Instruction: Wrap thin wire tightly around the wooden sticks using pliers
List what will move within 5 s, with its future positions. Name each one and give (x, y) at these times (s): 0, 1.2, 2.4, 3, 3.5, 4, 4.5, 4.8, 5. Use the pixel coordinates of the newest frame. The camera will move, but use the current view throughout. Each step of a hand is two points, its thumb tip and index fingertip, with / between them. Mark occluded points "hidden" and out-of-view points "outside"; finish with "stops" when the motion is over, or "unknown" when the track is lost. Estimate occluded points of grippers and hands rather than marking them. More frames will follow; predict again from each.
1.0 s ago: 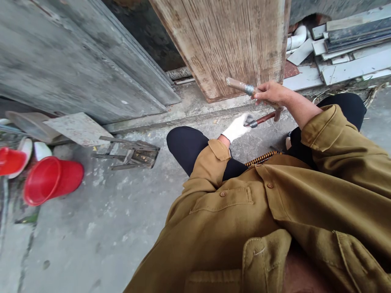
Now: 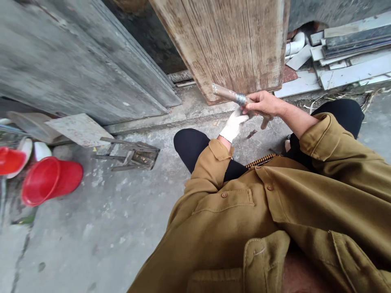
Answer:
bent wooden stick with wire wrapping: (248, 102) (254, 76) (266, 106) (268, 114) (269, 81) (265, 81) (265, 100) (262, 103) (262, 83)
right hand: (242, 108)/(245, 106) (247, 79)/(256, 85) (266, 112)/(269, 112) (269, 117)/(272, 114) (266, 86)/(269, 88) (258, 86)/(266, 92) (267, 104)/(270, 104) (261, 109)/(266, 109) (256, 88)/(266, 91)

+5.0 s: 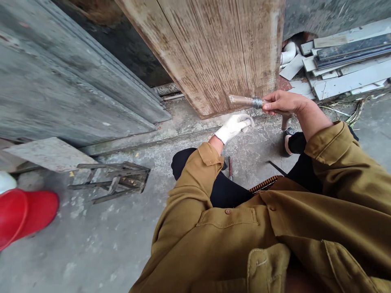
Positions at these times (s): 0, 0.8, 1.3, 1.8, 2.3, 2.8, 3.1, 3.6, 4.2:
bent wooden stick with wire wrapping: (265, 104) (263, 116) (263, 108) (263, 115) (263, 122) (271, 108) (265, 111) (265, 102) (264, 100)
left hand: (253, 121)/(254, 126) (234, 106)/(237, 111) (223, 97)/(229, 110) (245, 122)/(245, 119) (236, 119)/(241, 119) (222, 113)/(225, 113) (215, 109)/(216, 109) (220, 116)/(221, 115) (257, 144)/(259, 145)
right hand: (259, 110)/(268, 112) (255, 127)/(261, 122) (253, 112)/(259, 111) (255, 95)/(252, 117) (252, 123)/(263, 127) (268, 91)/(257, 109) (255, 114)/(265, 115) (258, 89)/(262, 102) (257, 86)/(260, 95)

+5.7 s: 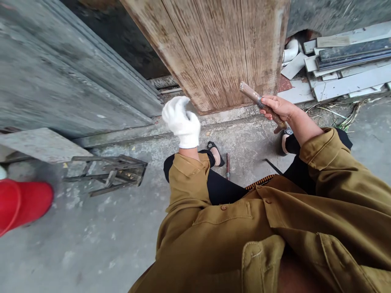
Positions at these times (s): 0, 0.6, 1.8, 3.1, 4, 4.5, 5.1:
bent wooden stick with wire wrapping: (265, 106) (265, 122) (252, 140) stops
left hand: (191, 114)/(191, 99) (238, 119)/(240, 121) (248, 140)/(250, 141) (237, 114)/(236, 109) (238, 115)/(236, 116) (238, 115)/(236, 114) (234, 110)/(234, 112)
right hand: (257, 100)/(260, 104) (261, 121)/(255, 125) unknown

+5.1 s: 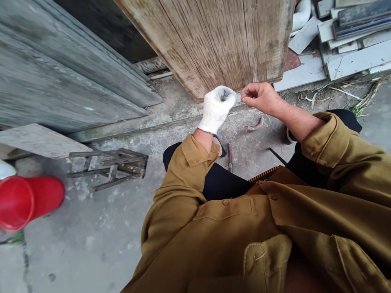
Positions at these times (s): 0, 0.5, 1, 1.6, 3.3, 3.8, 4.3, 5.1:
straight reddish stick with wire wrapping: (230, 159) (230, 159) (230, 159) (230, 159) hidden (222, 120) (212, 103) (215, 104)
piece of thin wire: (239, 96) (242, 98) (241, 99) (242, 100) hidden (260, 110) (241, 114) (241, 120)
left hand: (233, 95)/(234, 97) (241, 105)/(240, 105) (239, 103)/(240, 103) (241, 106)/(241, 107) unknown
right hand: (237, 101)/(243, 101) (241, 101)/(245, 101) (244, 105)/(243, 108) (245, 102)/(244, 106) (271, 118)/(270, 120) (262, 115)/(263, 115) (242, 113)/(244, 118) (237, 120)/(245, 125)

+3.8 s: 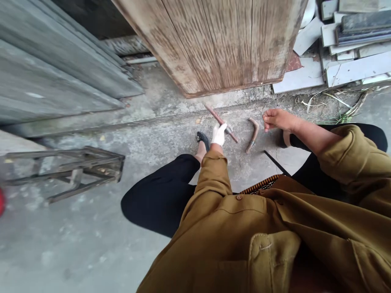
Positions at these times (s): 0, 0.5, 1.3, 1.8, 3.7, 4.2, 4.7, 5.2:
straight reddish stick with wire wrapping: (221, 123) (216, 108) (217, 107) (205, 110) (216, 149) (242, 157) stops
piece of thin wire: (263, 115) (244, 119) (245, 127) (243, 134) (226, 138) (234, 131) (236, 126) (241, 120)
left hand: (237, 112)/(236, 117) (212, 104)/(221, 97) (218, 102)/(223, 99) (203, 99)/(209, 99) (219, 140)/(217, 132) (236, 129)/(230, 130) (228, 121)/(226, 124) (222, 121)/(221, 124)
right hand: (264, 120)/(266, 121) (245, 118)/(246, 123) (241, 127)/(249, 132) (241, 137)/(245, 136) (228, 138)/(230, 144) (232, 127)/(236, 132) (236, 121)/(243, 127) (245, 113)/(253, 116)

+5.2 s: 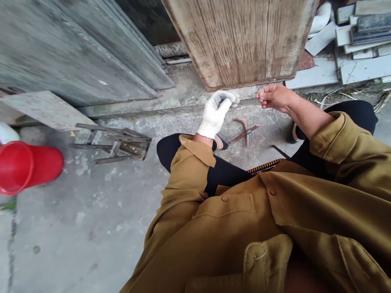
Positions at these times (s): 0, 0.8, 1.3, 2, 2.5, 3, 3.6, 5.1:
piece of thin wire: (248, 99) (242, 101) (245, 105) (244, 111) (246, 110) (247, 110) (248, 112) (246, 110)
left hand: (231, 97)/(230, 99) (244, 95)/(245, 102) (246, 108)/(244, 108) (241, 116)/(242, 115) (242, 113)/(244, 113) (246, 111)/(246, 112) (247, 115)/(246, 113) (246, 113)/(242, 114)
right hand: (252, 95)/(259, 97) (239, 101)/(244, 101) (243, 109)/(247, 106) (241, 114)/(247, 114) (243, 111)/(249, 112) (244, 111)/(249, 110) (241, 110)/(247, 111) (247, 112)/(241, 109)

